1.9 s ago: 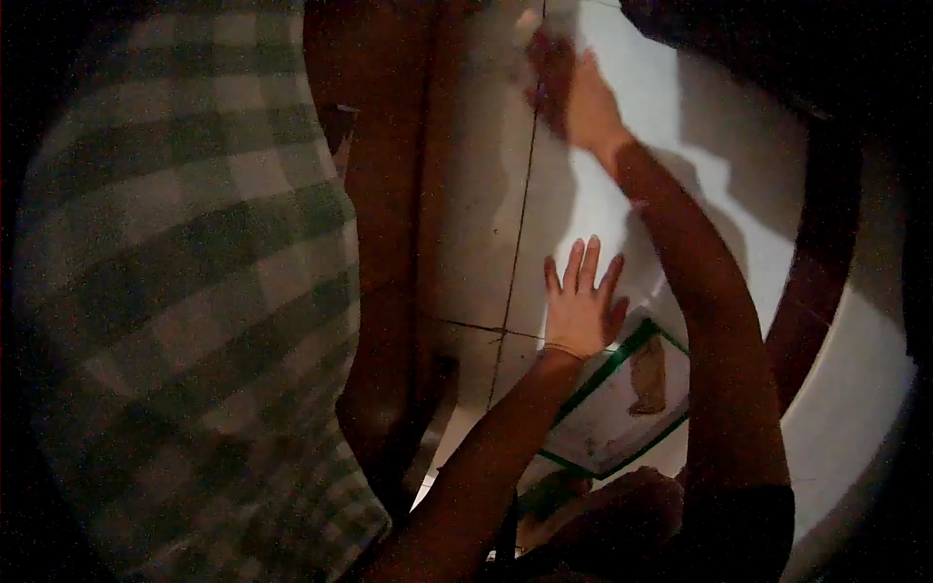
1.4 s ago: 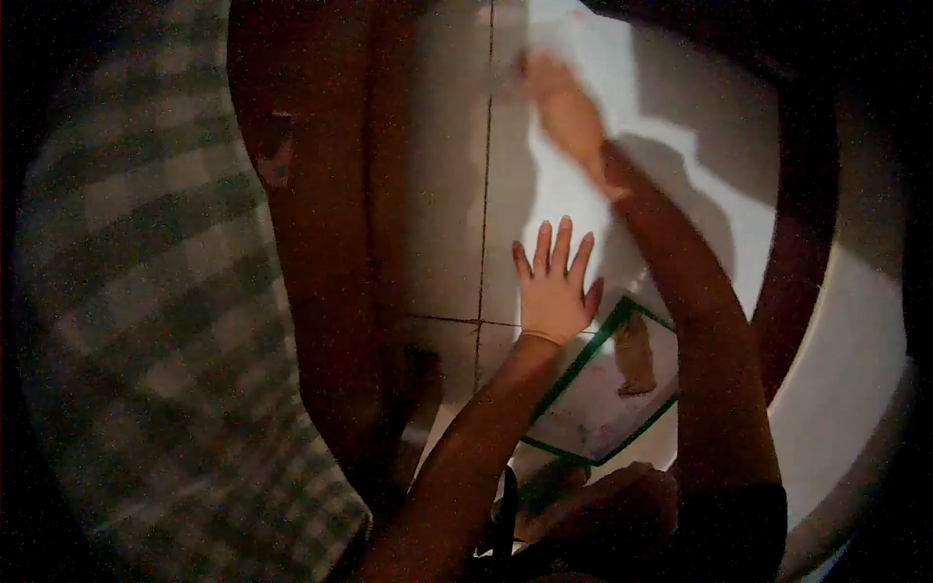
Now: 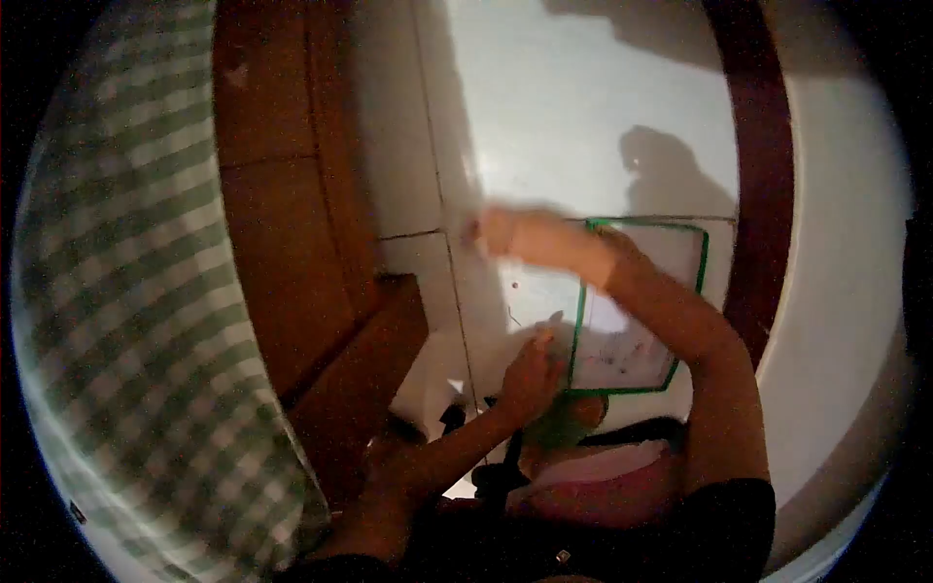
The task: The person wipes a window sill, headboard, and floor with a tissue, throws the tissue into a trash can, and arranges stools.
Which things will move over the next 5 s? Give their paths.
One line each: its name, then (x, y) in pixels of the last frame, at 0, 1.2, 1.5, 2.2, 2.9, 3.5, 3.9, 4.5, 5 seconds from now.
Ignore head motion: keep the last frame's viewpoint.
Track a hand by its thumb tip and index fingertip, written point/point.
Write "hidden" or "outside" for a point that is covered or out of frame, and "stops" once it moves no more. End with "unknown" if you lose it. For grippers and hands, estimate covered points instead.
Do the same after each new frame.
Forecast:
crumpled white tissue: (472, 232) (618, 275) (608, 264) (662, 300) (507, 206) (448, 209) (522, 328) (491, 375) (541, 341)
green-framed white board: (639, 308) (607, 105) (655, 169) stops
left hand: (562, 360)/(550, 328) (568, 164)/(549, 125) (589, 168)/(576, 124) (504, 291)/(511, 274) (445, 335)/(450, 328) (414, 359)/(421, 347) (429, 360)/(432, 344) (473, 343)/(477, 323) (476, 347)/(474, 326)
right hand: (496, 239)/(475, 231) (628, 293)/(626, 276) (617, 295)/(612, 276) (650, 321)/(655, 301) (527, 231)/(510, 219) (459, 235)/(453, 220) (531, 348)/(518, 339) (503, 401)/(497, 387) (540, 356)/(542, 344)

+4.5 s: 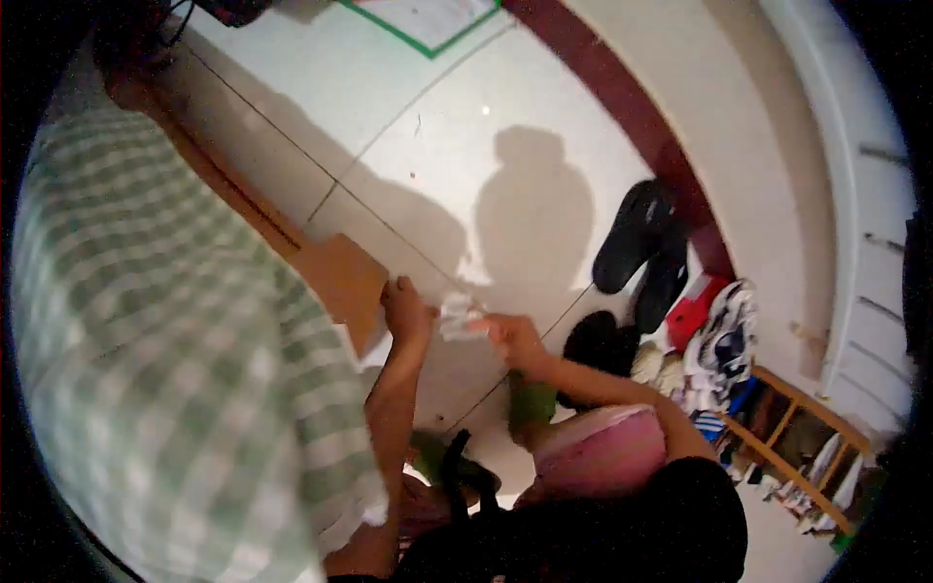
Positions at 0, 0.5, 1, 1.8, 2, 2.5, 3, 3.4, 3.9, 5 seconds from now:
crumpled white tissue: (461, 316) (482, 247) (393, 131) (406, 375) (421, 272) (298, 387) (303, 406) (360, 474) (390, 420) (480, 362)
left hand: (423, 310)/(406, 286) (431, 311)/(408, 293) (435, 310)/(408, 290) (358, 471)/(357, 461) (351, 483)/(347, 474) (338, 488)/(335, 479) (324, 497)/(322, 492) (320, 487)/(316, 480) (346, 468)/(329, 453) (366, 479)/(366, 473)
right hand: (500, 331)/(479, 322) (496, 261)/(485, 248) (428, 147)/(404, 138) (439, 367)/(422, 358) (428, 299)/(415, 278) (315, 403)/(299, 381) (321, 415)/(309, 409) (380, 475)/(369, 469) (410, 436)/(389, 427) (490, 375)/(484, 368)

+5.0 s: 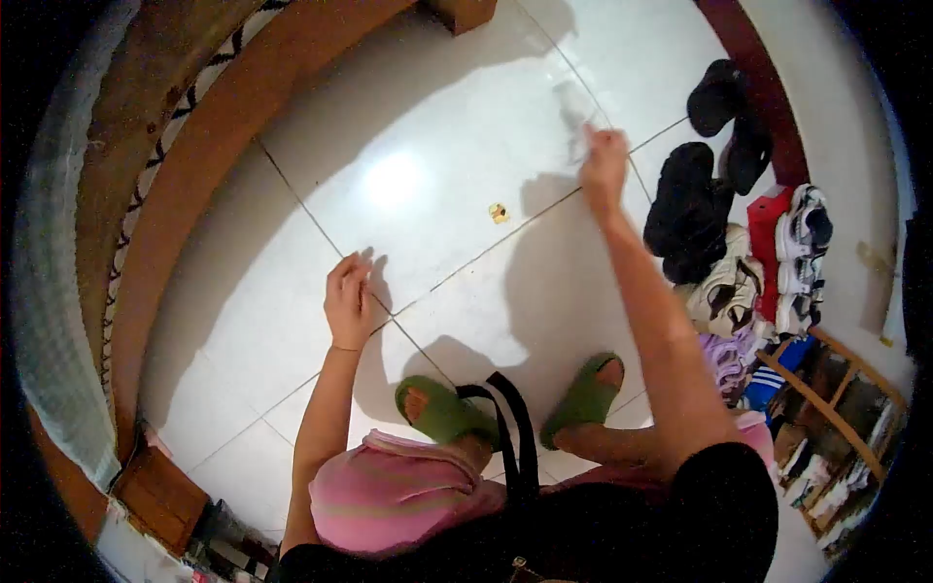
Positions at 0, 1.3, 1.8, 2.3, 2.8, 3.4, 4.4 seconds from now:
crumpled white tissue: (579, 124) (400, 166) (385, 282) (385, 249) (389, 246) (310, 363) (306, 330)
left hand: (361, 282)/(366, 265) (381, 181)/(383, 160) (370, 307)/(371, 291) (380, 272)/(375, 260) (390, 265)/(386, 260) (304, 368)/(297, 363) (302, 345)/(303, 338)
right hand: (588, 147)/(582, 135) (414, 174)/(403, 168) (399, 279)/(397, 273) (405, 246)/(382, 243) (408, 243)/(387, 239) (362, 371)/(355, 362) (381, 432)/(374, 429)

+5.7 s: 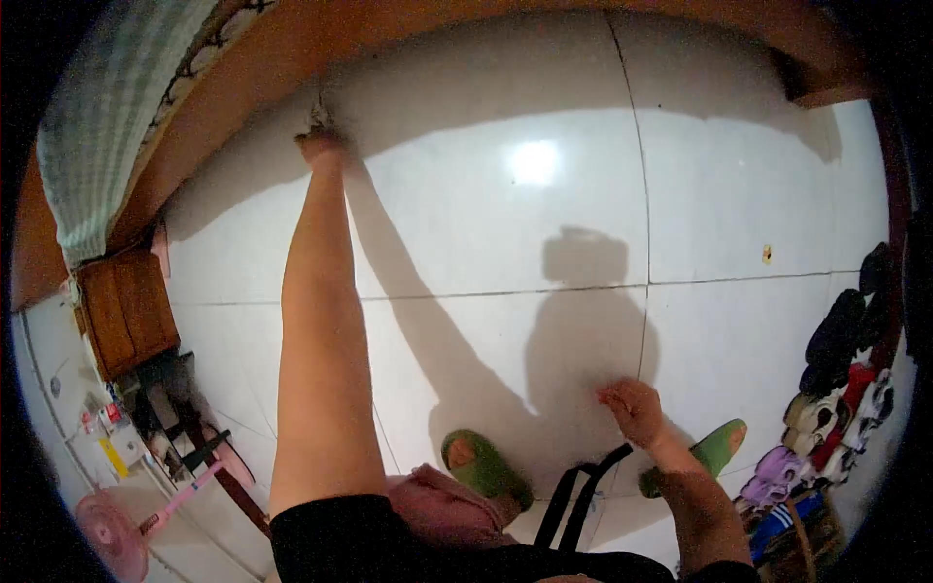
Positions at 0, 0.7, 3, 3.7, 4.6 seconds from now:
crumpled white tissue: (321, 122) (607, 208) (667, 386) (710, 324) (613, 310)
left hand: (336, 137)/(328, 128) (602, 235)/(608, 220) (649, 416)/(663, 392) (607, 363)/(624, 341) (524, 355)/(534, 327)
right hand: (605, 405)/(599, 398) (621, 377)/(619, 359) (656, 408)/(675, 390) (711, 346)/(712, 329) (633, 342)/(621, 325)

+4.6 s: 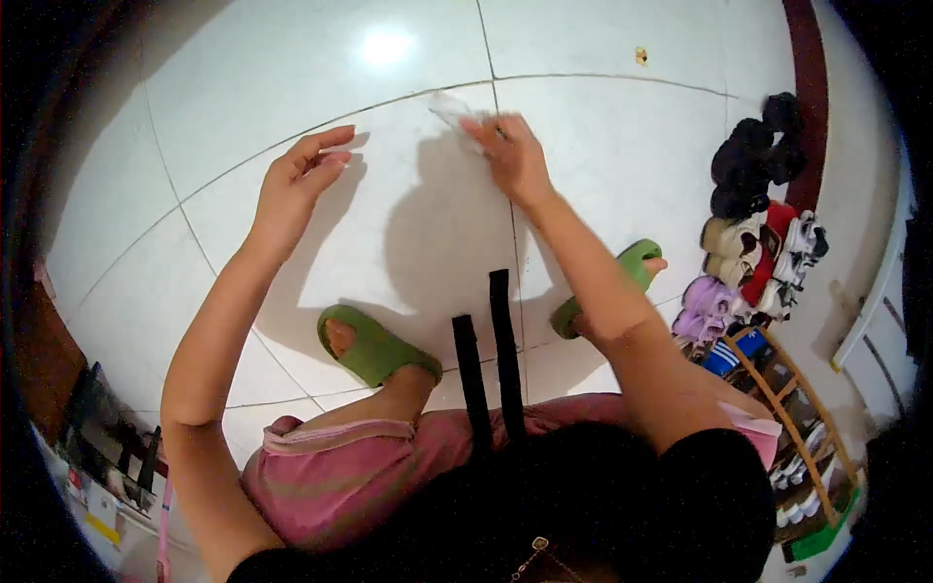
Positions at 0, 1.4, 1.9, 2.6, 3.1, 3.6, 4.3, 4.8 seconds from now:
crumpled white tissue: (456, 114) (643, 165) (616, 186) (459, 192) (677, 408) outside hidden outside
left hand: (342, 165)/(352, 134) (326, 183)/(341, 154) (373, 159)/(391, 131) outside/(714, 557) (580, 472)/(566, 429) (546, 558)/(546, 542) unknown
right hand: (491, 148)/(470, 127) (645, 166)/(641, 157) (618, 199)/(624, 183) (465, 222)/(429, 176) (663, 411)/(630, 351) outside unknown

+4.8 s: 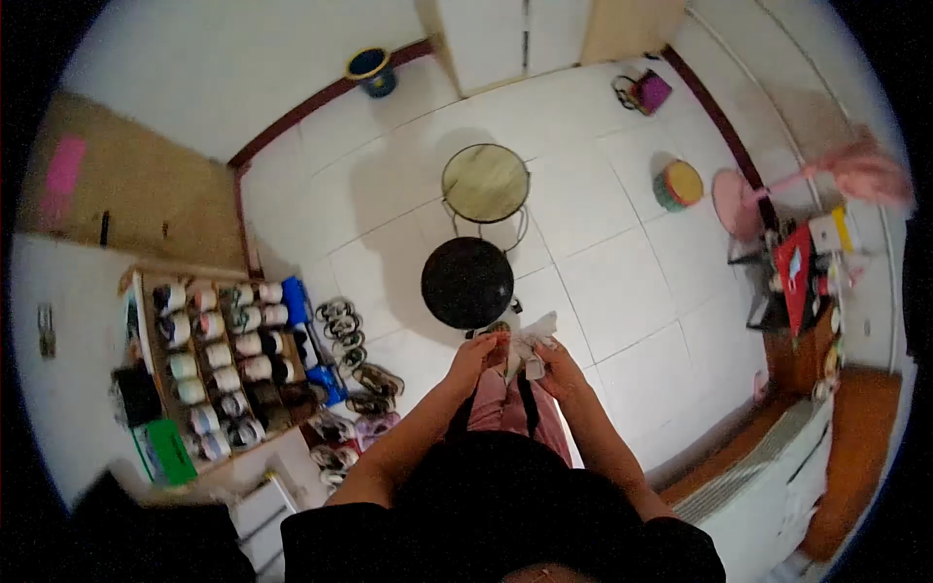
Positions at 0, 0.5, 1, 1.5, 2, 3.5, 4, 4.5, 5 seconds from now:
crumpled white tissue: (526, 354) (475, 322) (387, 279) (352, 192) (368, 79) (369, 71) (369, 71) (369, 71) hidden
left hand: (497, 339)/(507, 336) (391, 336)/(405, 330) (266, 282)/(275, 276) (259, 202)/(269, 200) (268, 117)/(275, 113) (292, 96)/(297, 100) (325, 57)/(341, 68) (377, 82)/(379, 92) (453, 153)/(453, 154)
right hand: (540, 340)/(530, 330) (437, 318)/(429, 313) (316, 257)/(313, 256) (290, 149)/(289, 152) (319, 44)/(320, 47) (315, 86)/(313, 91) (296, 56)/(313, 46) (372, 160)/(373, 169) (471, 231)/(479, 245)

